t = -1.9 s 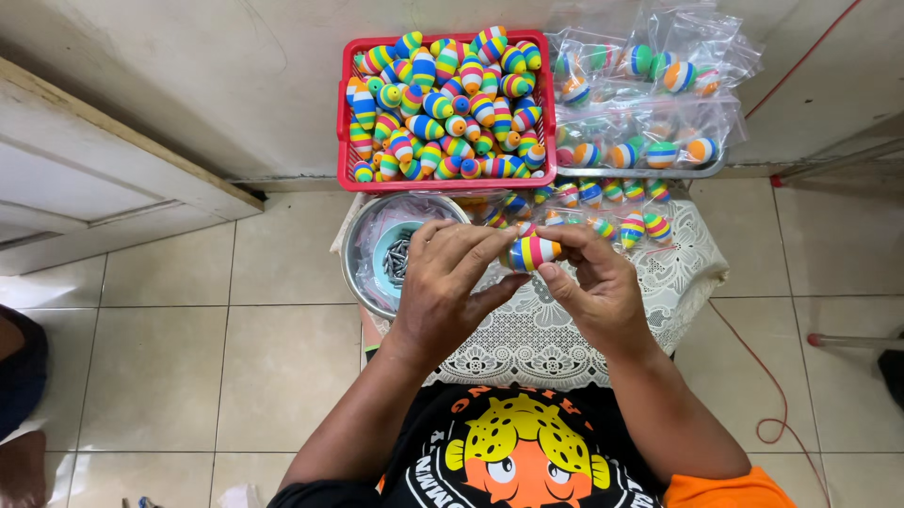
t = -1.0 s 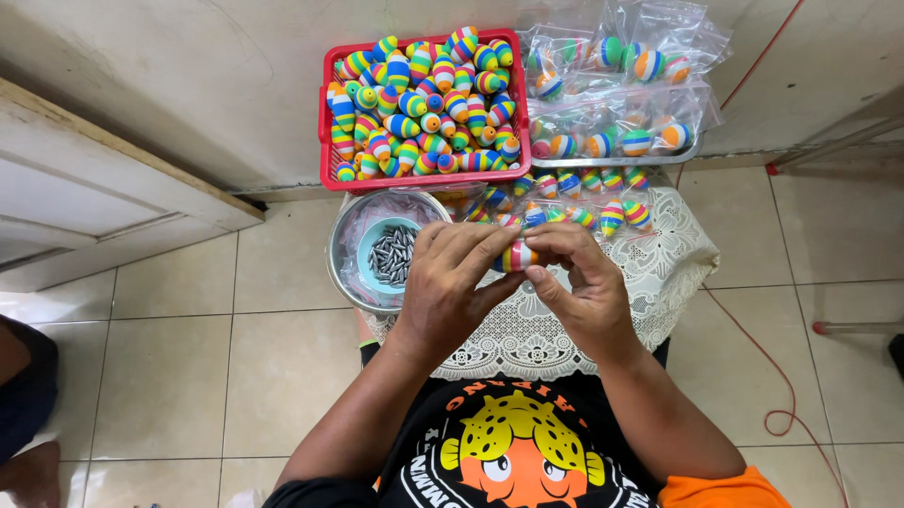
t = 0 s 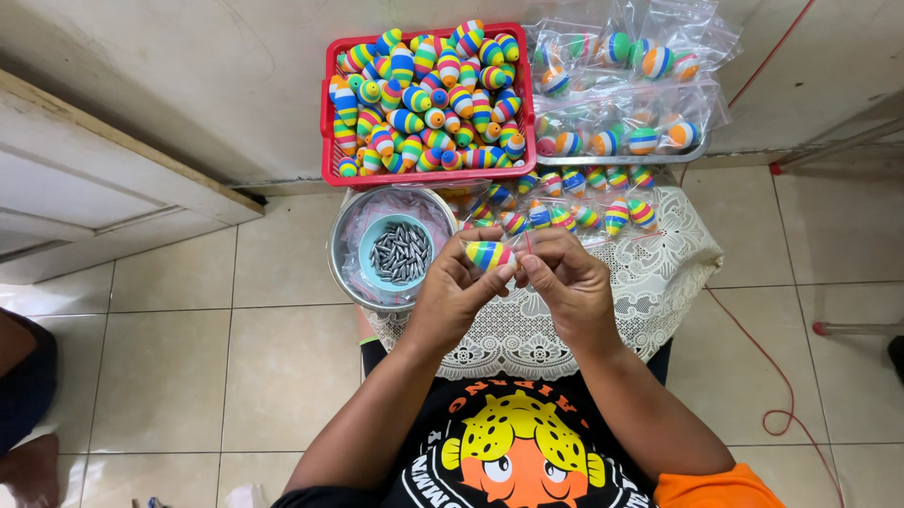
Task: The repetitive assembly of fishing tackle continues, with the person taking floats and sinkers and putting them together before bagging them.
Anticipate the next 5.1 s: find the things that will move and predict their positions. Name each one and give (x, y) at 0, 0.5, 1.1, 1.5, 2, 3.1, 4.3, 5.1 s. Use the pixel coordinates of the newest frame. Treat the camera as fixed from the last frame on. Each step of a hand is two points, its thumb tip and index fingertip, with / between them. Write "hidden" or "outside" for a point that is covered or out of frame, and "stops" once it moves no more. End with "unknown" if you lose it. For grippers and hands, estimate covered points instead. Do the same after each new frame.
striped float with orange tip: (489, 255) (481, 261) (487, 268) (503, 277) (488, 263) (490, 283) (487, 290) (483, 295)
small clear zip bag: (496, 254) (491, 260) (497, 262) (503, 269) (495, 259) (498, 272) (492, 277) (488, 284)
left hand: (514, 271)/(500, 231) (509, 270)/(497, 246) (514, 266)/(506, 254) (501, 250)/(502, 253) (508, 258)/(504, 246) (509, 262)/(508, 261) (490, 264)/(491, 260) (493, 269)/(493, 268)
right hand: (526, 259)/(520, 261) (519, 261)/(512, 265) (518, 266)/(522, 272) (537, 254)/(536, 258) (522, 260)/(521, 266) (503, 265)/(504, 262) (499, 269)/(497, 258) (491, 274)/(488, 268)

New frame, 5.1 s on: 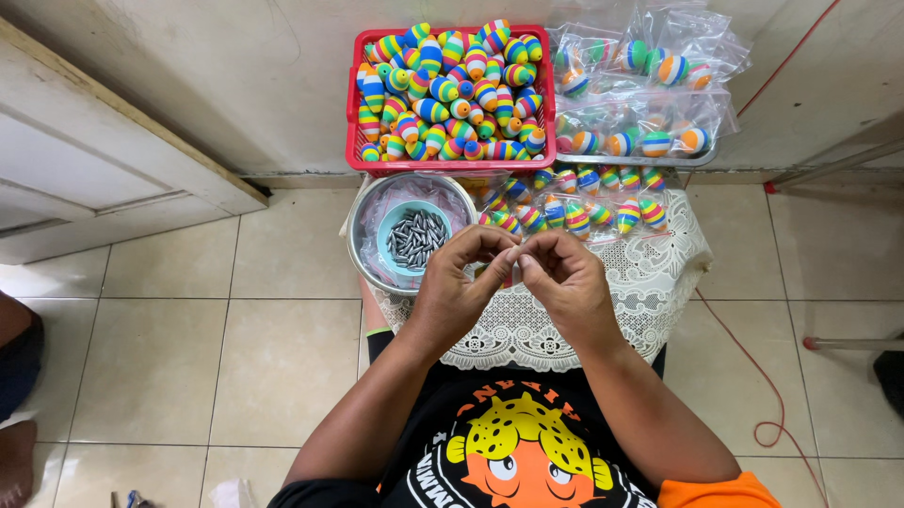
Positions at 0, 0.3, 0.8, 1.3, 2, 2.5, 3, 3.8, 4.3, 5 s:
striped float with orange tip: (506, 278) (491, 271) (492, 276) (494, 267) (528, 320) (695, 210) (670, 201) (664, 206) stops
small clear zip bag: (511, 267) (502, 267) (505, 269) (502, 266) (531, 312) (699, 215) (674, 208) (665, 212) stops
left hand: (519, 251)/(517, 251) (520, 252)/(515, 255) (519, 257)/(516, 260) (494, 250)/(492, 255) (540, 303)/(535, 301) (534, 308)/(528, 297) (533, 310)/(529, 302) (534, 318)/(530, 308) (538, 322)/(533, 309) (416, 248)/(417, 244)
right hand: (513, 258)/(510, 253) (519, 261)/(517, 257) (519, 268)/(516, 266) (523, 282)/(523, 287) (534, 316)/(534, 311) (706, 227)/(714, 228) (680, 221)/(683, 219) (634, 231)/(671, 197) (603, 227)/(621, 188) (643, 240)/(670, 210)

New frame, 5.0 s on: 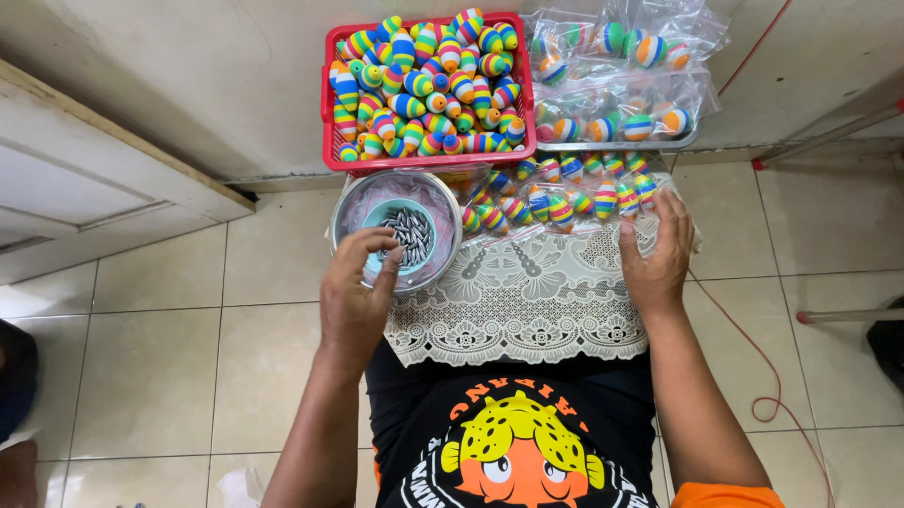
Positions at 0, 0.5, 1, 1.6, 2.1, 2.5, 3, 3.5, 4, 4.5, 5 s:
small clear zip bag: hidden hidden hidden (373, 195) (370, 183) (399, 192) (487, 240) (490, 240) (494, 243) (500, 259) (501, 256)
left hand: (397, 248)/(399, 243) (350, 232)/(346, 232) (368, 203)/(366, 202) (373, 203)/(367, 209) (350, 177)/(354, 184) (384, 199)/(376, 190) (455, 237)/(457, 229) (514, 272)/(506, 255) (511, 278)/(508, 280) (498, 277)/(495, 276) (491, 269)/(493, 274)
right hand: (629, 225)/(655, 193) (558, 275)/(563, 251) (525, 296)/(525, 277) (524, 296)/(524, 283) (527, 294)/(526, 287) (585, 296)/(551, 296) (561, 263)/(541, 253) (521, 238)/(514, 241) (531, 242)/(521, 253) (517, 268)/(516, 246) (515, 272)/(510, 259)

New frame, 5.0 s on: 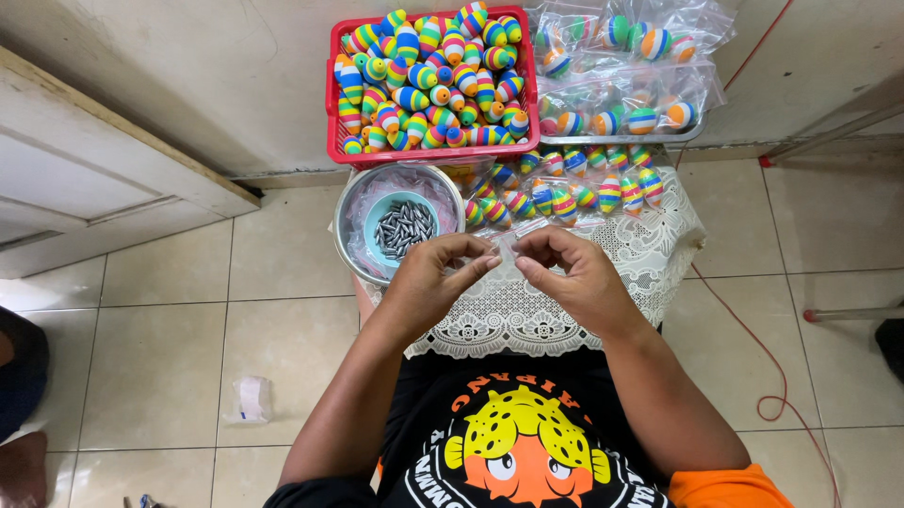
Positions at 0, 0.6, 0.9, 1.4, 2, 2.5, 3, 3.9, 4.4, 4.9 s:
small clear zip bag: (504, 248) (506, 254) (502, 259) (498, 258) (497, 260) (490, 261) (486, 260) (480, 256) (475, 261) (466, 263)
left hand: (494, 261)/(496, 266) (517, 290)/(512, 225) (515, 282)/(512, 238) (510, 277)/(507, 235) (514, 279)/(512, 233) (507, 274)/(505, 234) (503, 271)/(499, 230) (499, 263)/(493, 228) (499, 270)/(492, 235) (490, 273)/(479, 241)
right hand: (518, 265)/(513, 251) (510, 257)/(511, 267) (502, 256)/(514, 280) (498, 282)/(503, 249) (513, 263)/(503, 256) (501, 283)/(492, 266) (503, 279)/(495, 270) (494, 282)/(491, 256) (494, 288)/(485, 270) (515, 268)/(510, 233)

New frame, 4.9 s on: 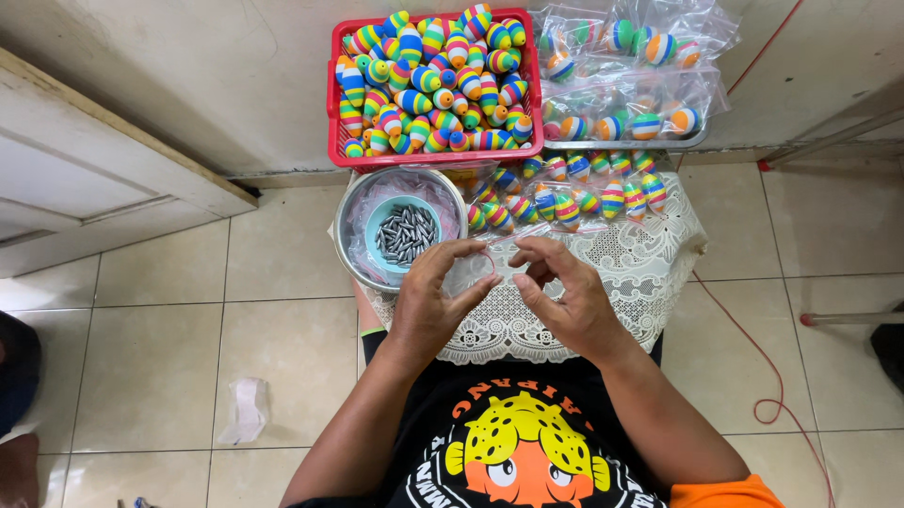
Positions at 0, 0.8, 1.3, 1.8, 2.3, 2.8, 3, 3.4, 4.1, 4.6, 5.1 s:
small clear zip bag: (470, 271) (457, 261) (456, 260) (458, 259) (460, 252) (443, 206) (457, 209) (485, 224) (502, 235) (504, 220) (493, 227)
striped float with yellow-green tip: (499, 37) (499, 37) (496, 34) (500, 42) (540, 12) (529, 131) (523, 181) (508, 221) (503, 238) (495, 224) (483, 234)
left hand: (494, 281)/(483, 249) (483, 274)/(470, 236) (484, 275)/(470, 235) (486, 275)/(472, 236) (483, 270)/(470, 231) (471, 219)/(447, 174) (486, 222)/(464, 175) (514, 241)/(501, 195) (520, 241)/(522, 202) (517, 239)/(506, 214) (515, 241)/(496, 209)
right hand: (519, 277)/(515, 241) (533, 103)/(533, 85) (498, 53)/(497, 19) (488, 61)/(508, 29) (543, 30)/(548, 8) (539, 150)/(529, 111) (530, 202)/(536, 160) (522, 236)/(526, 199) (508, 242)/(514, 228) (536, 229)/(528, 232) (525, 242)/(521, 242)

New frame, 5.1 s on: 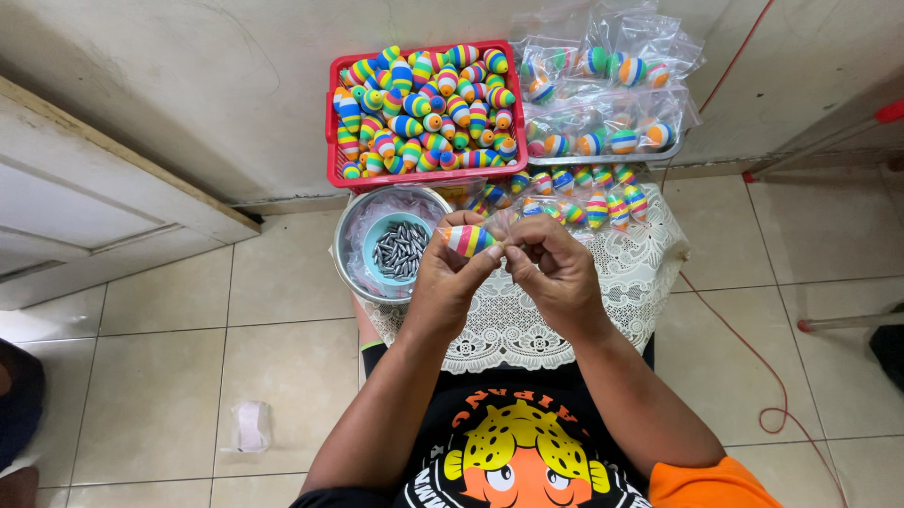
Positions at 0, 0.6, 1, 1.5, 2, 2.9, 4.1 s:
small clear zip bag: (480, 236) (505, 246) (508, 263) (509, 290) (501, 290) (503, 318) (505, 310)
striped float with yellow-green tip: (469, 240) (504, 256) (505, 272) (506, 298) (498, 295) (502, 325) (503, 319)
left hand: (501, 247)/(484, 220) (511, 239)/(509, 241) (513, 259)/(514, 263) (513, 290)/(510, 283) (499, 285)/(496, 284) (504, 310)/(501, 310) (505, 299)/(503, 300)
right hand: (511, 249)/(507, 248) (522, 253)/(525, 252) (512, 268)/(516, 267) (518, 290)/(521, 295) (514, 289)/(512, 290) (509, 316)/(511, 318) (508, 307)/(511, 308)

